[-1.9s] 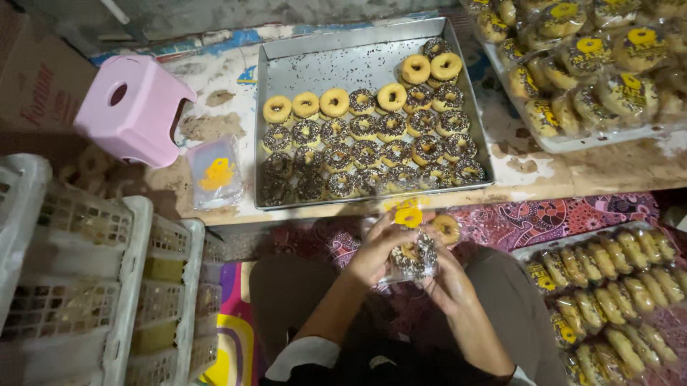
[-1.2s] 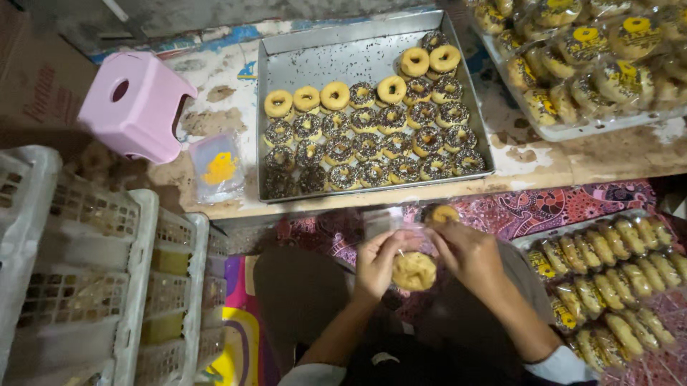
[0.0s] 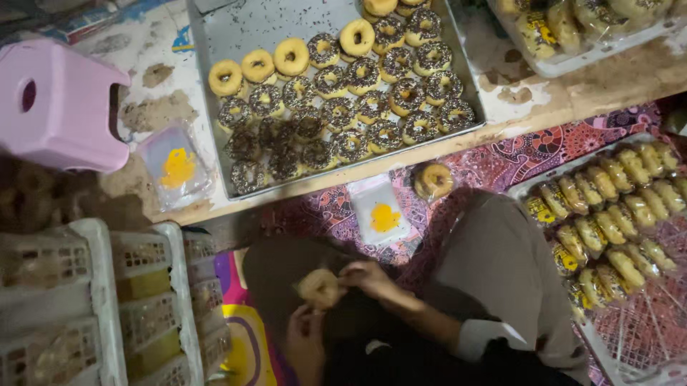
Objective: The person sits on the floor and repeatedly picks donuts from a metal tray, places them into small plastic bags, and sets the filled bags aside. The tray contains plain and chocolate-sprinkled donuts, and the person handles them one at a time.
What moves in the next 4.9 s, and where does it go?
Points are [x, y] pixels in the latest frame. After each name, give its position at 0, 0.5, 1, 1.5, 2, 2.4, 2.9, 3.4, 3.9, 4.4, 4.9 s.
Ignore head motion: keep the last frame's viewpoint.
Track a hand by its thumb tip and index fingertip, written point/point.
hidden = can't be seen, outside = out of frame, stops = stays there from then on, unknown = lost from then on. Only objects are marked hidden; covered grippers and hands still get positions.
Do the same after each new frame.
sprinkled donut in a clear bag: [320, 288] [437, 189] [614, 271] outside outside outside outside hidden hidden hidden hidden
bagged donut: [434, 181] [521, 213] [629, 253] outside outside outside outside hidden hidden hidden hidden
donut with plain underside and sprinkled top: [357, 38] [357, 38] [357, 38] [357, 38] [357, 38] [357, 38] [357, 38] [357, 38] [357, 38] [357, 38] [387, 55]
clear plastic bag with yellow logo: [380, 212] [380, 212] [380, 212] [380, 212] [380, 212] [380, 212] [380, 212] [380, 220] [388, 227] [305, 224] [339, 164]
left hand: [315, 306]/[312, 301] [428, 196]/[421, 188] [449, 273]/[443, 234] [393, 265]/[392, 244] [382, 259]/[382, 244] [372, 259]/[371, 247] [371, 215]/[362, 207] [377, 214]/[355, 194] [393, 231]/[364, 194] [281, 209]/[300, 196] [317, 163]/[334, 152]
right hand: [341, 278]/[337, 271] [438, 188]/[435, 184] [611, 289]/[643, 237] outside [589, 328]/[651, 322] [577, 318]/[619, 315] [467, 221]/[467, 210] [387, 221]/[405, 196] [375, 215]/[375, 207] [373, 133]/[364, 125] [399, 76]/[398, 85]

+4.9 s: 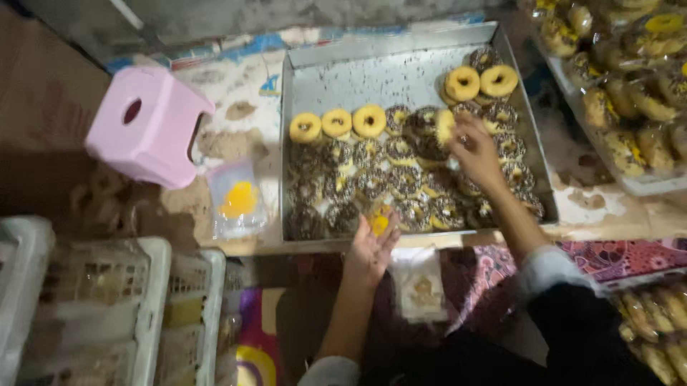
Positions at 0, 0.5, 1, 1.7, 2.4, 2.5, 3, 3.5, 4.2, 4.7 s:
donut with plain underside and sprinkled top: [444, 129] [443, 308] [456, 366] outside [361, 351] [409, 292] [465, 270] stops
donut with plain underside and sprinkled top: [369, 120] [369, 120] [369, 120] [369, 120] [369, 120] [369, 120] [369, 120] [369, 120] [424, 319] [445, 315]
clear plastic bag with yellow logo: [378, 222] [431, 283] [444, 347] outside [360, 348] [408, 290] [466, 267] stops
clear plastic bag with yellow logo: hidden hidden hidden [402, 276] [402, 276] [402, 276] [410, 288] [321, 286] [394, 263] [448, 320]
left hand: [359, 219]/[375, 210] [438, 289]/[433, 262] [464, 368]/[452, 327] outside [350, 382]/[342, 361] [384, 350]/[369, 320] [411, 297]/[387, 253] [307, 278]/[323, 266] [378, 254]/[397, 242] [446, 315]/[452, 301]
right hand: [453, 151]/[450, 157] [467, 311]/[450, 294] [477, 341]/[471, 328] outside [376, 352]/[370, 325] [419, 308]/[417, 281] [394, 271]/[398, 264] [379, 274]/[364, 249] [447, 306]/[428, 292] [471, 342]/[487, 310]

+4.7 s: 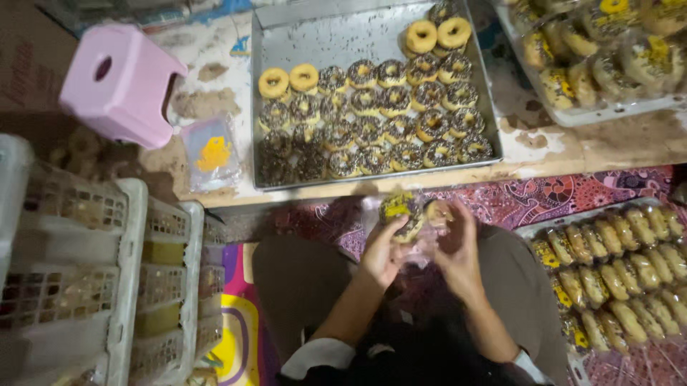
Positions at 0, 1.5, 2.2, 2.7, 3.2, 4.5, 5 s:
donut with plain underside and sprinkled top: [401, 218] [324, 291] [450, 206] stops
donut with plain underside and sprinkled top: [304, 77] [304, 77] [304, 77] [304, 77] [304, 77] [377, 207] [388, 213]
clear plastic bag with yellow logo: [399, 216] [324, 291] [450, 206] stops
clear plastic bag with yellow logo: hidden [384, 226] [380, 225] [377, 252] [396, 273] [361, 165] [385, 211]
left hand: [401, 217]/[411, 211] [315, 307]/[311, 298] [367, 229]/[360, 212] [380, 232]/[391, 234] [374, 226]/[375, 227] [339, 158]/[366, 153] [386, 213]/[385, 194]
right hand: [424, 240]/[438, 213] [341, 291]/[340, 282] [393, 235]/[400, 208] [395, 270]/[389, 255] [409, 221]/[401, 240] [391, 223]/[384, 207] [407, 230]/[410, 203]

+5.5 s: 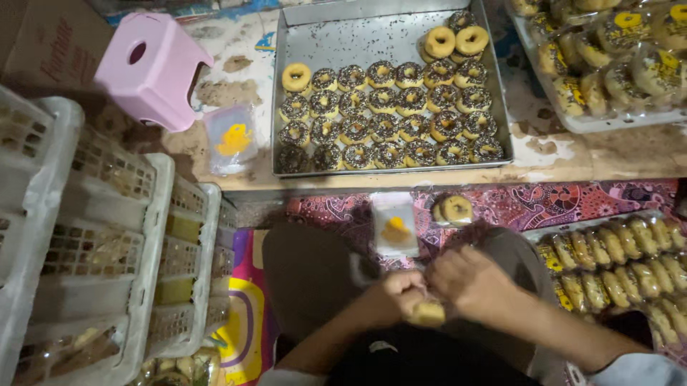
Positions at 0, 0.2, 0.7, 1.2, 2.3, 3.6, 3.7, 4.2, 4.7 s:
donut with plain underside and sprinkled top: [441, 212] [441, 212] [441, 212] hidden outside hidden hidden hidden hidden
donut with plain underside and sprinkled top: [456, 209] [456, 209] [456, 209] hidden outside hidden hidden hidden hidden
donut with plain underside and sprinkled top: [426, 311] [436, 333] [321, 271] [451, 206] outside hidden hidden hidden hidden
donut with plain underside and sprinkled top: [296, 77] [296, 77] [296, 77] [296, 77] [296, 77] [296, 77] [296, 77] [286, 71] [380, 221]
clear plastic bag with yellow logo: [426, 309] [436, 333] [327, 267] [451, 208] outside hidden hidden hidden hidden
clear plastic bag with yellow logo: [395, 225] [395, 225] [395, 225] [395, 225] [395, 225] [385, 222] [335, 206] [276, 183] [355, 177]
left hand: [424, 285]/[434, 283] [425, 308]/[436, 296] [341, 268]/[338, 263] [439, 212]/[435, 206] [423, 270]/[428, 258] [367, 220]/[345, 201] [310, 208]/[327, 202] [262, 181]/[284, 174] [351, 178]/[362, 171]
right hand: [451, 264]/[446, 247] [453, 287]/[443, 251] [378, 252]/[372, 252] [453, 214]/[455, 214] outside [385, 219]/[376, 216] [356, 217]/[342, 214] [301, 85]/[297, 74] [401, 214]/[387, 210]

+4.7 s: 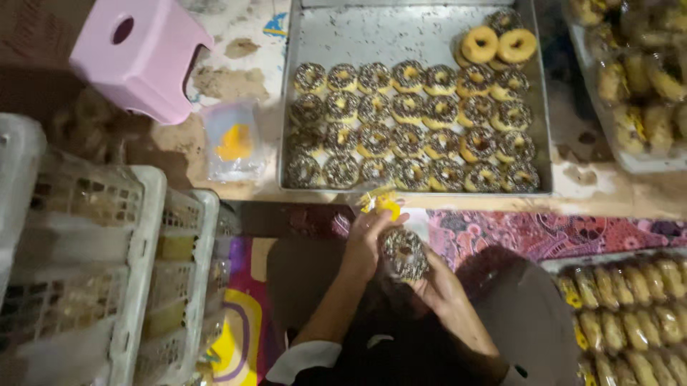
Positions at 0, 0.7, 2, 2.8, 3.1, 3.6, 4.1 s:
donut with plain underside and sprinkled top: [404, 254] [440, 312] [358, 305] [475, 238] stops
chocolate-sprinkled donut: [479, 145] [479, 145] [479, 145] [479, 145] [479, 145] [483, 147] [461, 258]
clear plastic bag with yellow logo: [382, 209] [434, 295] [358, 305] [475, 238] stops
clear plastic bag with yellow logo: hidden hidden [408, 250] [415, 255] [417, 254] [377, 212] [406, 218]
left hand: [378, 212]/[390, 201] [441, 300]/[447, 281] [347, 325]/[342, 314] [424, 261]/[398, 216] [417, 257]/[391, 214] [363, 212]/[380, 204] [388, 216]/[418, 209]
right hand: [427, 249]/[411, 240] [471, 290]/[464, 276] [372, 308]/[371, 287] [401, 231]/[403, 226] [406, 237]/[409, 226] [468, 169]/[498, 123] [463, 277]/[527, 223]

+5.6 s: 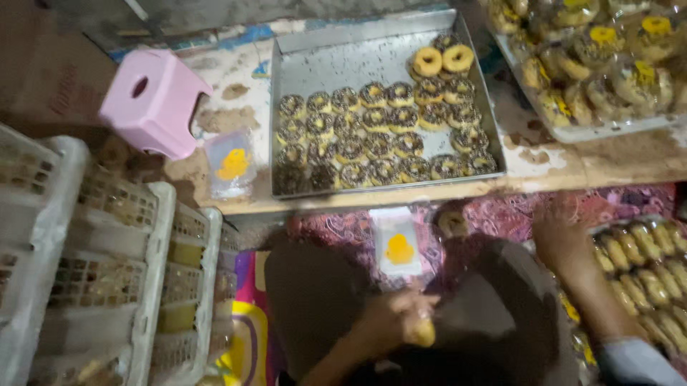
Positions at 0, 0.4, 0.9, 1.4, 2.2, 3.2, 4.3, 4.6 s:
chocolate-sprinkled donut: [420, 327] [381, 318] [331, 302] [455, 215] stops
chocolate-sprinkled donut: [434, 115] [434, 115] [434, 115] [434, 115] [434, 115] [400, 212] [406, 330] [324, 268]
clear plastic bag with yellow logo: [420, 325] [381, 317] [331, 302] [455, 215] stops
clear plastic bag with yellow logo: [397, 244] [397, 244] [397, 244] [391, 248] [336, 224] [390, 205] [406, 330] [323, 269]
left hand: [427, 320]/[434, 317] [358, 287]/[365, 283] [321, 318]/[318, 311] [392, 250]/[378, 208] [331, 201]/[348, 196] [406, 202]/[403, 196] [391, 280]/[408, 275] [317, 291]/[317, 290]
right hand: [476, 265]/[459, 250] [388, 282]/[375, 280] [347, 302]/[346, 291] [409, 219]/[408, 213] [415, 145]/[421, 122] [421, 226]/[465, 179] [402, 309]/[395, 301] [357, 277]/[355, 273]

